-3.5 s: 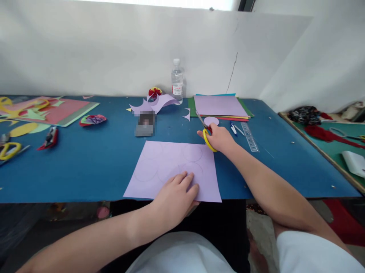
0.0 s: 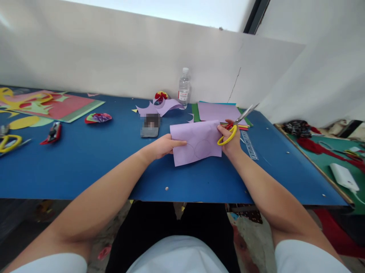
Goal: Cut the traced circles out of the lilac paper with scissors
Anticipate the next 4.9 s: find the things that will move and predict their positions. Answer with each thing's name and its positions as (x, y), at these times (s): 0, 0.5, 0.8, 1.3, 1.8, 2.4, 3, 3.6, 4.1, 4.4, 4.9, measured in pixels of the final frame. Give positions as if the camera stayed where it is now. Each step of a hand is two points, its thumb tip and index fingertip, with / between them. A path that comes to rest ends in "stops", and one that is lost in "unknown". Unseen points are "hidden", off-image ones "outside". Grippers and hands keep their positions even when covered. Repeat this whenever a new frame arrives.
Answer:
lilac paper sheet with traced circles: (195, 138) (197, 139) (196, 135) (158, 86) (163, 93) (168, 106) (173, 103) (173, 110) stops
scissors with yellow and red handles: (235, 126) (235, 127) (234, 124) (205, 138) (199, 145) (200, 145) (201, 143) stops
left hand: (190, 143)/(189, 139) (193, 150)/(191, 149) (191, 141)/(191, 141) (165, 114)/(170, 128) (184, 128)/(181, 139) (185, 132)/(182, 141) (189, 136)/(185, 124) (189, 136)/(184, 129) (188, 136)/(183, 141) unknown
right hand: (217, 126)/(226, 122) (218, 126)/(227, 123) (222, 121)/(226, 120) (195, 139)/(194, 133) (191, 146)/(186, 139) (191, 146)/(188, 142) (193, 144)/(192, 144) stops

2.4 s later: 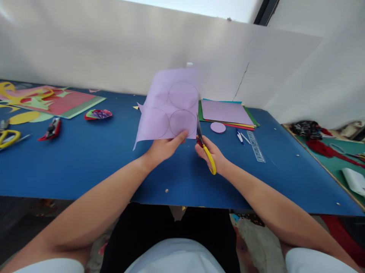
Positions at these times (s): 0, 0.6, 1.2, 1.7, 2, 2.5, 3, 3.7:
left hand: (188, 131)/(184, 140) (192, 136)/(188, 122) (192, 136)/(187, 127) (191, 135)/(185, 141) unknown

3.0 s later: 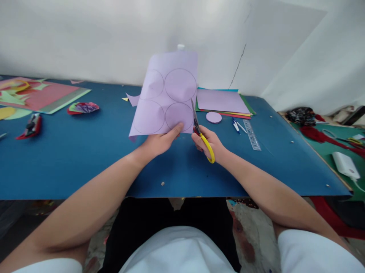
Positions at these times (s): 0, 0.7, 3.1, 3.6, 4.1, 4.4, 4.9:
lilac paper sheet with traced circles: (167, 93) (167, 94) hidden (139, 100) (151, 110) (158, 116) (132, 127)
scissors with yellow and red handles: (200, 133) (200, 133) (195, 139) (194, 139) (194, 139) (197, 135) (199, 132)
right hand: (190, 134)/(192, 135) (190, 134)/(192, 135) (187, 146)/(184, 139) (187, 146)/(183, 139) (187, 147)/(184, 139) (187, 142)/(188, 136) (188, 137)/(190, 131)

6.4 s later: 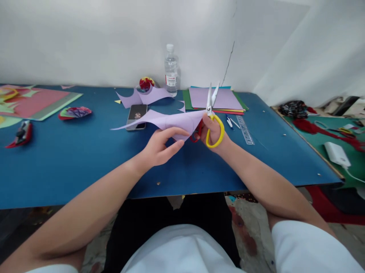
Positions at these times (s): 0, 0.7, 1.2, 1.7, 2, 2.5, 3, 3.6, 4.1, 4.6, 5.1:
lilac paper sheet with traced circles: (163, 121) (176, 108) (177, 76) (158, 100) (134, 85) (83, 73) (88, 72) (94, 74) (95, 75) (97, 77) (104, 82)
scissors with yellow and red handles: (210, 118) (214, 116) (214, 118) (211, 119) (207, 119) (194, 132) stops
left hand: (185, 142)/(188, 138) (168, 123)/(154, 122) (138, 110)/(150, 134) (184, 132)/(182, 131) (178, 123)/(176, 131) (168, 115)/(164, 131) (172, 118)/(167, 133) (172, 120)/(167, 135) (173, 121)/(167, 135) (173, 122)/(166, 137) (175, 123)/(168, 138)
right hand: (201, 113)/(196, 120) (194, 122)/(205, 117) (194, 123)/(202, 123) (191, 126)/(201, 119) (190, 121)/(197, 120) (182, 135)/(184, 131) (180, 138)/(182, 133) (183, 136)/(182, 133) (183, 136)/(183, 133) (184, 135)/(184, 134) (186, 133)/(187, 136)

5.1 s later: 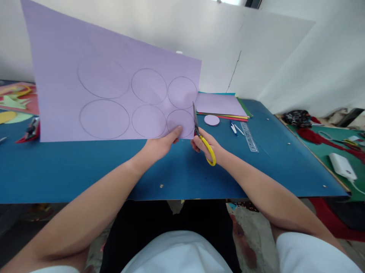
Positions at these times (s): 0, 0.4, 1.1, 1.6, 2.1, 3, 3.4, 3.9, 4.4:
lilac paper sheet with traced circles: (119, 85) (117, 82) (118, 81) (118, 79) (117, 78) (116, 75) (118, 74) stops
left hand: (182, 127)/(175, 141) (182, 126)/(175, 141) (181, 126)/(175, 140) (180, 124)/(175, 138) (179, 124)/(174, 138) (178, 123)/(173, 136) stops

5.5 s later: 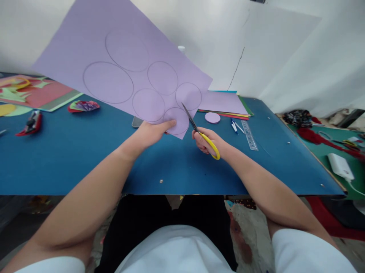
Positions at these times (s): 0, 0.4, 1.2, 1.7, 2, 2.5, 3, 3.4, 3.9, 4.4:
lilac paper sheet with traced circles: (130, 67) (130, 66) (130, 64) (145, 73) (145, 68) (150, 72) (149, 70) (151, 72) (154, 74) (157, 75)

